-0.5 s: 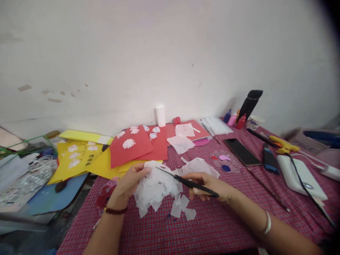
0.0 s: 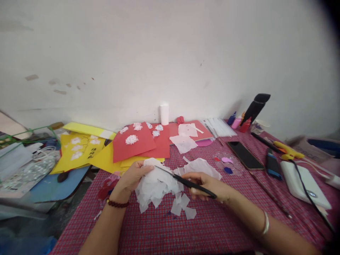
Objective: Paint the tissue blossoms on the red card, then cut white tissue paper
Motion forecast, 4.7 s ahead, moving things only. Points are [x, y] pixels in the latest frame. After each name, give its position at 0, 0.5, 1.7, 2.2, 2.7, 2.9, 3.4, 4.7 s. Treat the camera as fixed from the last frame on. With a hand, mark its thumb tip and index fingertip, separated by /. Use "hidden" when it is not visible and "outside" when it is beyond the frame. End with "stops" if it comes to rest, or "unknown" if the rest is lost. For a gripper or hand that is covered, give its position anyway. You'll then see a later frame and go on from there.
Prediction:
black-handled scissors: [185, 182] [186, 184] [184, 185] [185, 178] [187, 173] [187, 171] [186, 168] [179, 182]
white tissue paper sheet: [155, 171] [155, 173] [160, 177] [153, 168] [153, 164] [152, 162] [164, 169] [150, 161]
left hand: [156, 168]/[157, 167] [158, 172]/[159, 172] [165, 175]/[165, 175] [150, 163]/[146, 161] unknown
right hand: [189, 192]/[178, 180] [193, 197]/[178, 185] [187, 194]/[179, 187] [192, 188]/[180, 178] [200, 181]/[183, 180] [200, 175]/[185, 178] [201, 169]/[184, 172] [190, 190]/[173, 180]

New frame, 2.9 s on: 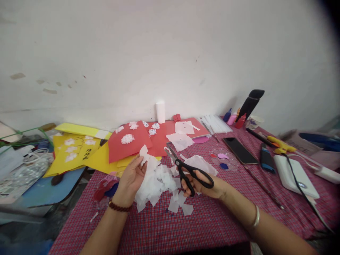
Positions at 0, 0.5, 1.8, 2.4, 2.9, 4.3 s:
black-handled scissors: [183, 169] [182, 166] [175, 180] [176, 181] [175, 178] [174, 179]
white tissue paper sheet: [149, 161] [160, 168] [146, 160] [147, 157] [152, 159] [153, 161]
left hand: [144, 158]/[140, 156] [155, 163]/[150, 159] [149, 159]/[143, 152] [154, 161]/[146, 152] [151, 159]/[147, 159] [158, 163]/[154, 152]
right hand: [196, 173]/[182, 176] [197, 166]/[180, 170] [186, 187]/[169, 179] [183, 189]/[166, 177] [178, 187]/[167, 177] [177, 186]/[169, 182]

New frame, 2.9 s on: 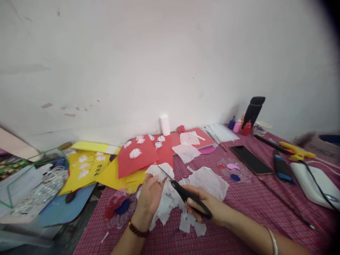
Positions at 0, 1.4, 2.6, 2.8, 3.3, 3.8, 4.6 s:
black-handled scissors: [183, 193] [182, 193] [186, 198] [185, 196] [184, 196] [183, 197] [182, 200]
white tissue paper sheet: [159, 173] [161, 174] [178, 178] stops
left hand: [158, 173]/[155, 173] [166, 177]/[162, 166] [158, 180]/[159, 174] [160, 184]/[161, 171] [161, 182]/[159, 168] [148, 182]/[151, 167] [155, 181]/[155, 166]
right hand: [188, 202]/[176, 192] [187, 201]/[178, 197] [192, 210]/[180, 201] [192, 207]/[180, 202] [189, 203]/[182, 202] [189, 204]/[182, 205] [191, 208]/[178, 206]

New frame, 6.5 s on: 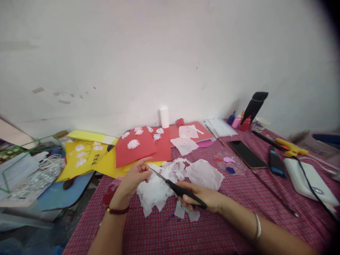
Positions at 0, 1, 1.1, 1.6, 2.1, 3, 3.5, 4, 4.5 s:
black-handled scissors: [177, 190] [178, 188] [178, 188] [190, 177] [206, 156] [203, 153] [203, 154] [198, 159] [180, 158]
white tissue paper sheet: [176, 169] [176, 169] [176, 169] [176, 169] [176, 169] [176, 169] [178, 170] [160, 170] [158, 174]
thin curved white tissue strip: hidden hidden hidden [150, 167] [157, 157] [168, 142] [162, 142] stops
left hand: [154, 171]/[153, 159] [153, 176]/[155, 159] [153, 176]/[156, 159] [149, 175]/[149, 175] [174, 164]/[177, 154] [172, 141]/[169, 142] [177, 161]/[184, 162] [155, 168]/[158, 161] [152, 159]/[154, 159]
right hand: [183, 199]/[173, 194] [181, 196]/[173, 193] [181, 196]/[174, 194] [208, 188]/[187, 185] [221, 164]/[201, 162] [200, 162]/[198, 152] [199, 163]/[198, 153] [195, 168]/[193, 159] [179, 169]/[176, 161]

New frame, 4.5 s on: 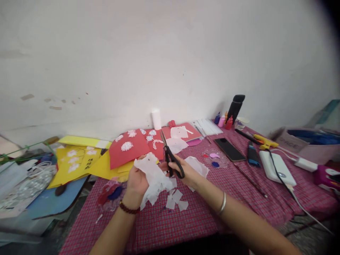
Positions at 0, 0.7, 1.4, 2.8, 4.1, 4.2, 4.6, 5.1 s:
black-handled scissors: [169, 154] [167, 161] [171, 162] [174, 176] [178, 175] [177, 174] [176, 174] [172, 176]
white tissue paper sheet: [150, 170] [156, 173] [159, 169] [131, 160] [137, 153] [137, 153] [138, 155] [143, 157]
left hand: [144, 157]/[146, 157] [152, 159]/[155, 160] [161, 169]/[158, 164] [122, 159]/[124, 156] [133, 156]/[135, 156] [130, 157]/[132, 156] [134, 158]/[129, 158] [141, 158]/[138, 159]
right hand: [168, 164]/[166, 158] [167, 178]/[165, 166] [172, 175]/[168, 162] [174, 188]/[164, 171] [177, 185]/[168, 170] [177, 185]/[168, 170] [175, 183]/[167, 170] [172, 185]/[164, 173]

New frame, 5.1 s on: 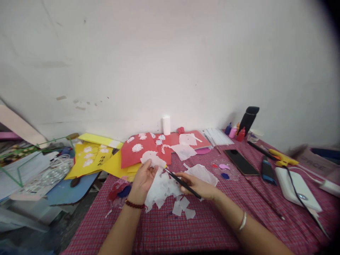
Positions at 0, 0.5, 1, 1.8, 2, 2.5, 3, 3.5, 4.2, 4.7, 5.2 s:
black-handled scissors: [181, 182] [178, 181] [178, 180] [178, 181] [177, 179] [177, 181] [177, 180] [177, 179] [178, 181] [176, 181] [181, 173]
white tissue paper sheet: [153, 160] [154, 161] [153, 161] [152, 161] [154, 162] [154, 162] [158, 163] [157, 163] [160, 167] [160, 169] [150, 168]
left hand: [152, 161]/[149, 161] [153, 161]/[149, 161] [153, 161]/[149, 160] [154, 162]/[150, 159] [158, 163]/[154, 157] [158, 163]/[153, 159] [164, 167]/[160, 161] [158, 164]/[158, 162] [164, 168]/[163, 166] [163, 168]/[161, 168] [148, 161]/[148, 161]
right hand: [180, 191]/[172, 178] [180, 189]/[172, 178] [179, 189]/[172, 179] [179, 190]/[172, 180] [180, 188]/[173, 180] [179, 188]/[172, 181] [179, 186]/[173, 179] [177, 187]/[173, 179] [181, 187]/[174, 183] [178, 186]/[175, 184] [188, 178]/[182, 179]

